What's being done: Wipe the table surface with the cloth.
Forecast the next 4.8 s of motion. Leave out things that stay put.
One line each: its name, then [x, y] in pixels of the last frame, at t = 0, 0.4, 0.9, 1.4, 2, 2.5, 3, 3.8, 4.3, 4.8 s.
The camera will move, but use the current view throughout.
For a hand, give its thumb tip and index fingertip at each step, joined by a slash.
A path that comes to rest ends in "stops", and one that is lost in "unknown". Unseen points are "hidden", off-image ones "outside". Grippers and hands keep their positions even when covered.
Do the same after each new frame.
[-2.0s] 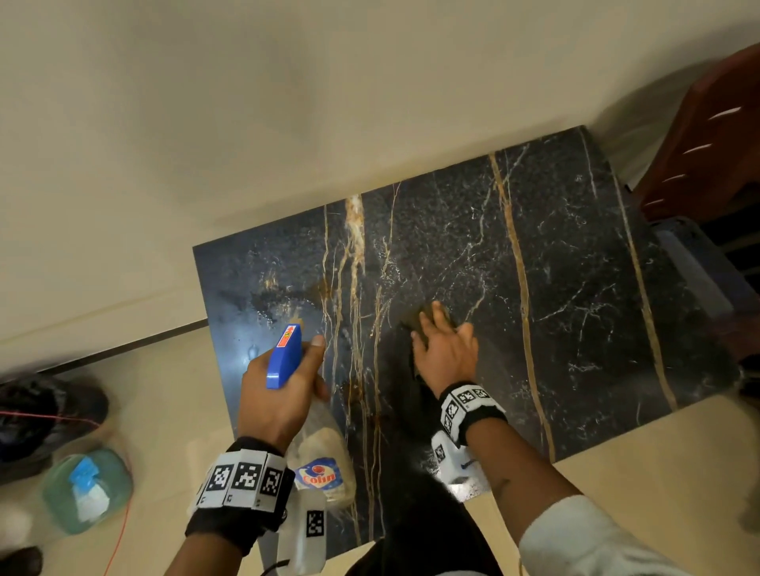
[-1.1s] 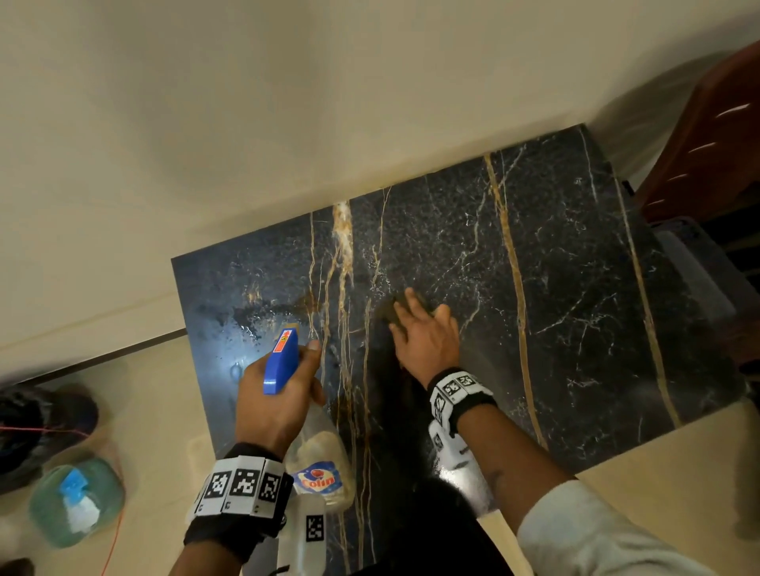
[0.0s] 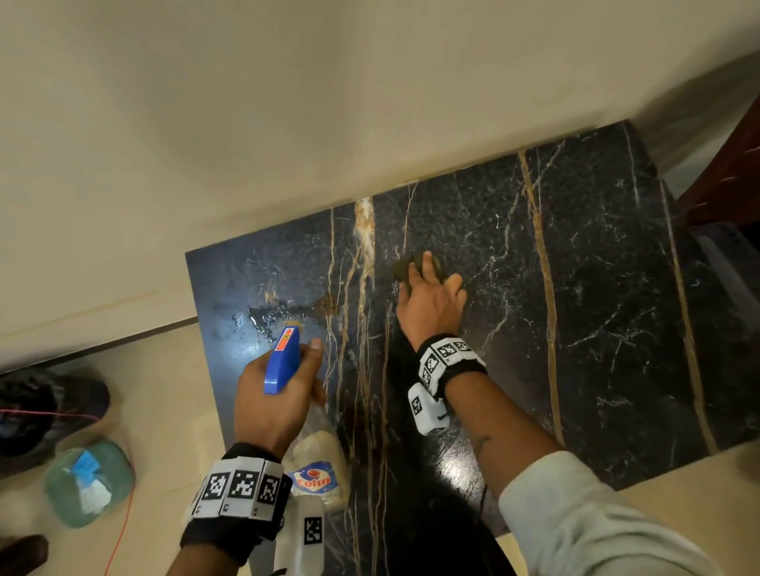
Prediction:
clear spray bottle with blue trigger head: [308, 428] [314, 415] [312, 407] [320, 391] [314, 399] [297, 432] [274, 449] [269, 448] [262, 468] [276, 498]
small dark olive cloth: [414, 271] [424, 242] [405, 232] [394, 214] [336, 224] [335, 222] [317, 229] [361, 264] [351, 283] [343, 320]
left hand: [313, 338]/[318, 375] [318, 331]/[322, 365] [313, 325]/[319, 359] [324, 313]/[329, 356] [317, 325]/[328, 338] [301, 351]/[303, 370] [271, 369]/[282, 396] [271, 363]/[276, 388] [266, 378]/[275, 394] [276, 404]/[285, 441]
right hand: [404, 286]/[412, 266] [414, 255]/[423, 238] [393, 246]/[400, 228] [381, 228]/[394, 212] [330, 241]/[335, 222] [329, 239]/[336, 218] [316, 243]/[315, 221] [355, 280]/[360, 257] [343, 300]/[352, 276] [339, 337]/[341, 309]

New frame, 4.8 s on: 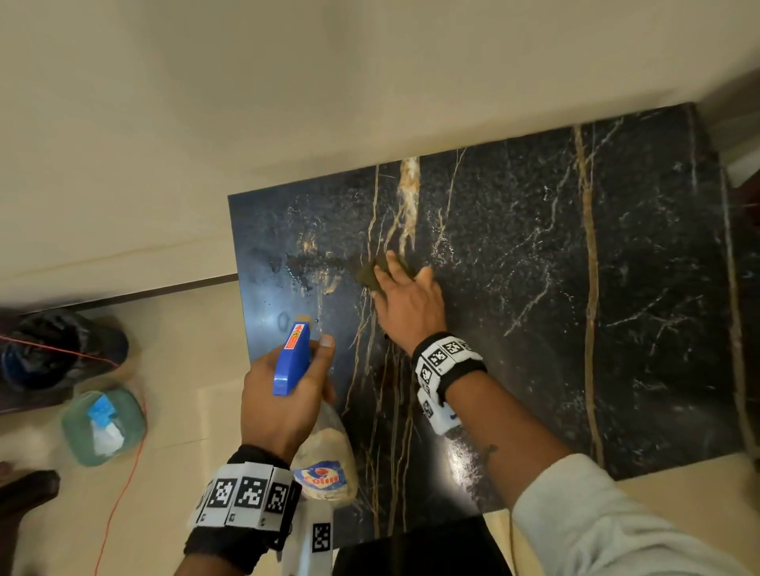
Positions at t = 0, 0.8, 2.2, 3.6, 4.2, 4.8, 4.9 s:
clear spray bottle with blue trigger head: [317, 420] [319, 459] [300, 437] [322, 506] [317, 560] outside outside
small dark olive cloth: [381, 274] [378, 325] [410, 271] [431, 372] [404, 415] [440, 442] [429, 452]
left hand: [323, 331]/[328, 369] [327, 367]/[331, 403] [312, 347]/[320, 379] [339, 411]/[343, 446] [339, 460]/[341, 501] [340, 481]/[340, 522] [339, 488]/[339, 528]
right hand: [376, 289]/[379, 264] [375, 343]/[373, 315] [397, 287]/[409, 266] [420, 393]/[428, 365] [399, 440]/[402, 407] [427, 466]/[436, 430] [420, 480]/[425, 441]

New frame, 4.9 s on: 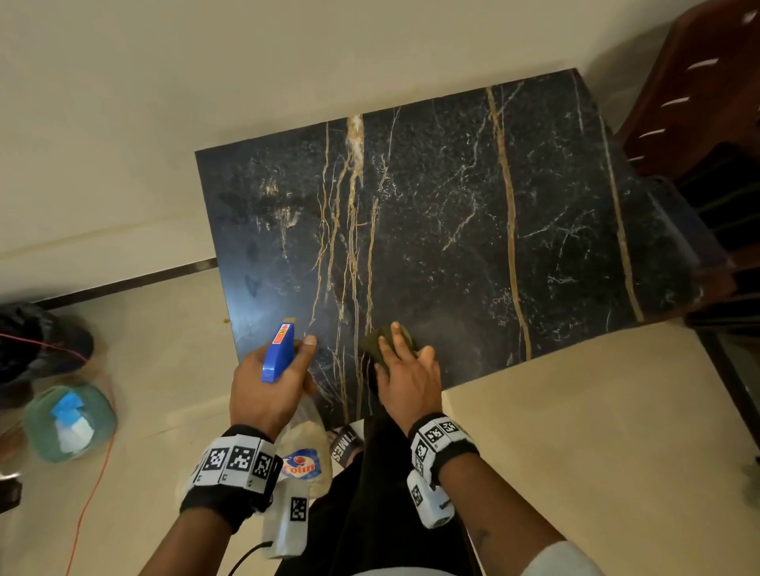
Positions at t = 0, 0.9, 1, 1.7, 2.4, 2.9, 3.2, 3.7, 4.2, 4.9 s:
clear spray bottle with blue trigger head: [297, 411] [311, 437] [309, 440] [278, 479] [285, 460] [272, 432] [265, 417] [264, 386] [253, 371] [242, 316]
small dark olive cloth: [386, 343] [385, 380] [389, 379] [360, 380] [365, 352] [362, 332] [338, 345] [356, 316] [353, 296] [314, 287]
left hand: [305, 334]/[308, 369] [324, 358]/[324, 393] [320, 361]/[323, 390] [282, 391]/[284, 416] [287, 374]/[302, 393] [273, 350]/[283, 372] [267, 336]/[282, 354] [272, 308]/[283, 317] [257, 296]/[266, 302] [242, 249]/[254, 262]
right hand: [380, 364]/[382, 336] [384, 406]/[383, 377] [388, 402]/[385, 376] [349, 401]/[359, 368] [358, 372]/[361, 346] [355, 351]/[361, 325] [335, 363]/[335, 334] [346, 336]/[350, 309] [348, 312]/[356, 288] [308, 307]/[308, 282]

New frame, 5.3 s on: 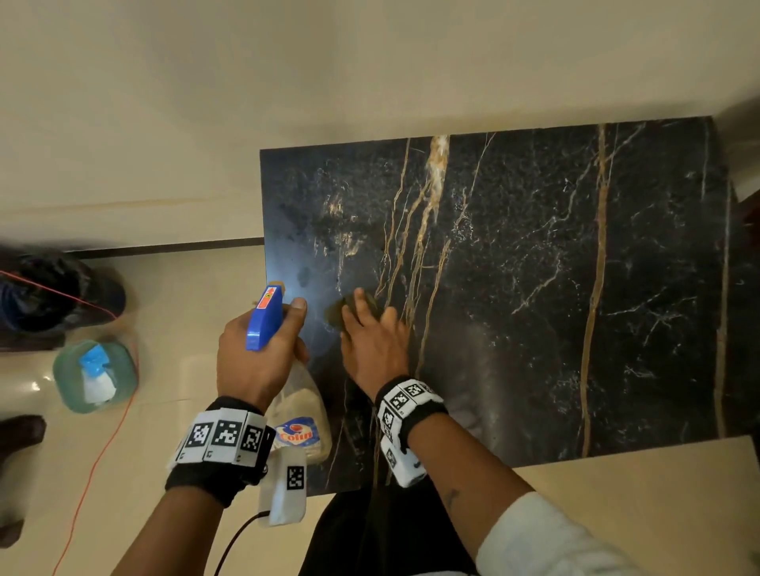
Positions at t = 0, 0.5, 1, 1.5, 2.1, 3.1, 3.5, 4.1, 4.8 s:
clear spray bottle with blue trigger head: [290, 376] [284, 358] [284, 338] [300, 316] [304, 313] [300, 293] [282, 288] [190, 285] [155, 282]
small dark olive cloth: [350, 312] [357, 281] [352, 259] [358, 238] [379, 194] [354, 148] [370, 148] [314, 182] [323, 152]
left hand: [296, 296]/[300, 332] [290, 279]/[299, 286] [287, 264]/[303, 276] [303, 242]/[316, 251] [305, 245]/[320, 261] [297, 229]/[308, 227] [284, 221]/[293, 218] [201, 211]/[204, 255] [177, 214]/[180, 250]
right hand: [348, 334]/[351, 305] [349, 301]/[355, 272] [351, 276]/[350, 252] [359, 253]/[354, 230] [360, 211]/[382, 186] [341, 177]/[358, 142] [359, 168]/[373, 145] [308, 194]/[318, 174] [311, 161]/[325, 150]

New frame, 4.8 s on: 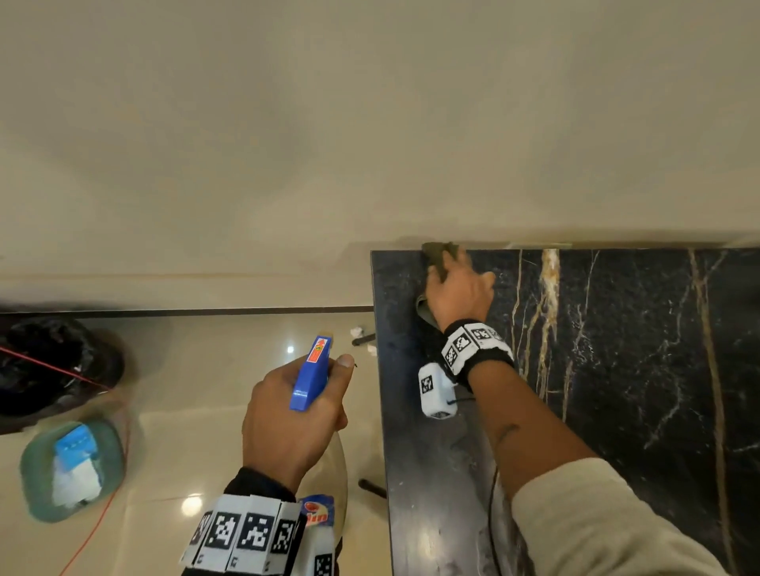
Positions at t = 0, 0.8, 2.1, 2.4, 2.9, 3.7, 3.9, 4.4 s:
clear spray bottle with blue trigger head: [317, 445] [318, 426] [342, 485] [328, 497] [315, 528] outside outside outside
small dark olive cloth: [443, 260] [412, 275] [406, 387] [447, 395] [473, 424] [418, 484] [480, 487] [487, 533]
left hand: [343, 352]/[341, 396] [348, 347]/[340, 390] [380, 396]/[369, 440] [368, 408]/[351, 459] [355, 433]/[341, 480] [397, 509]/[375, 550] [400, 525]/[379, 574] outside
right hand: [433, 269]/[442, 255] [407, 288]/[413, 268] [403, 408]/[405, 379] [436, 414]/[445, 387] [460, 440]/[473, 412] [411, 520]/[414, 476] [467, 514]/[479, 476] [477, 562]/[487, 519]

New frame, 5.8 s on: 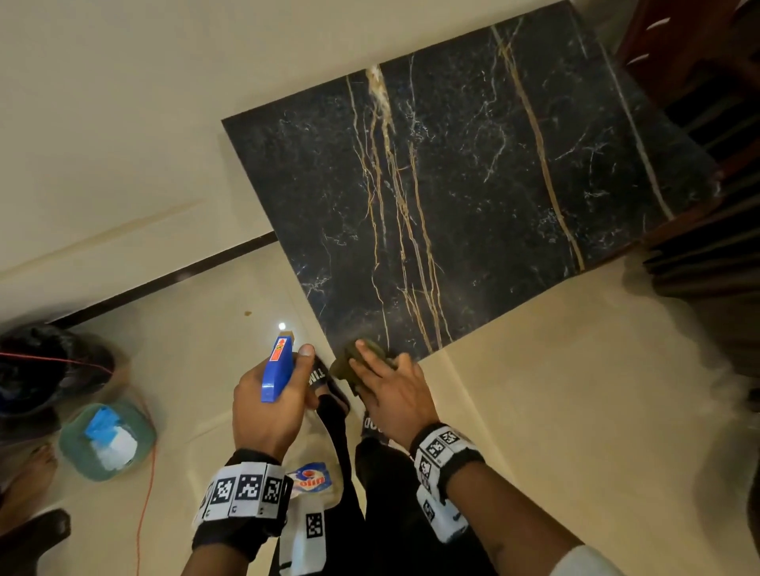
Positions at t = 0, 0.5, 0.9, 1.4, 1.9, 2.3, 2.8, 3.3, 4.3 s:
clear spray bottle with blue trigger head: [300, 423] [300, 428] [270, 422] [247, 399] [218, 365] [235, 381] [239, 391] [238, 393] [197, 245]
small dark olive cloth: [356, 362] [417, 323] [351, 373] [325, 353] [329, 371] [284, 275] [301, 309] [319, 338] [275, 249]
left hand: [302, 345]/[305, 366] [303, 348]/[305, 371] [273, 345]/[283, 380] [237, 326]/[252, 358] [207, 295]/[219, 333] [227, 311]/[241, 347] [227, 319]/[244, 358] [225, 319]/[245, 358] [190, 187]/[205, 219]
right hand: [359, 383]/[352, 360] [410, 343]/[412, 318] [379, 399]/[346, 383] [339, 369]/[338, 352] [334, 374]/[346, 359] [294, 284]/[297, 274] [320, 325]/[313, 313] [339, 348]/[321, 338] [288, 253]/[279, 245]

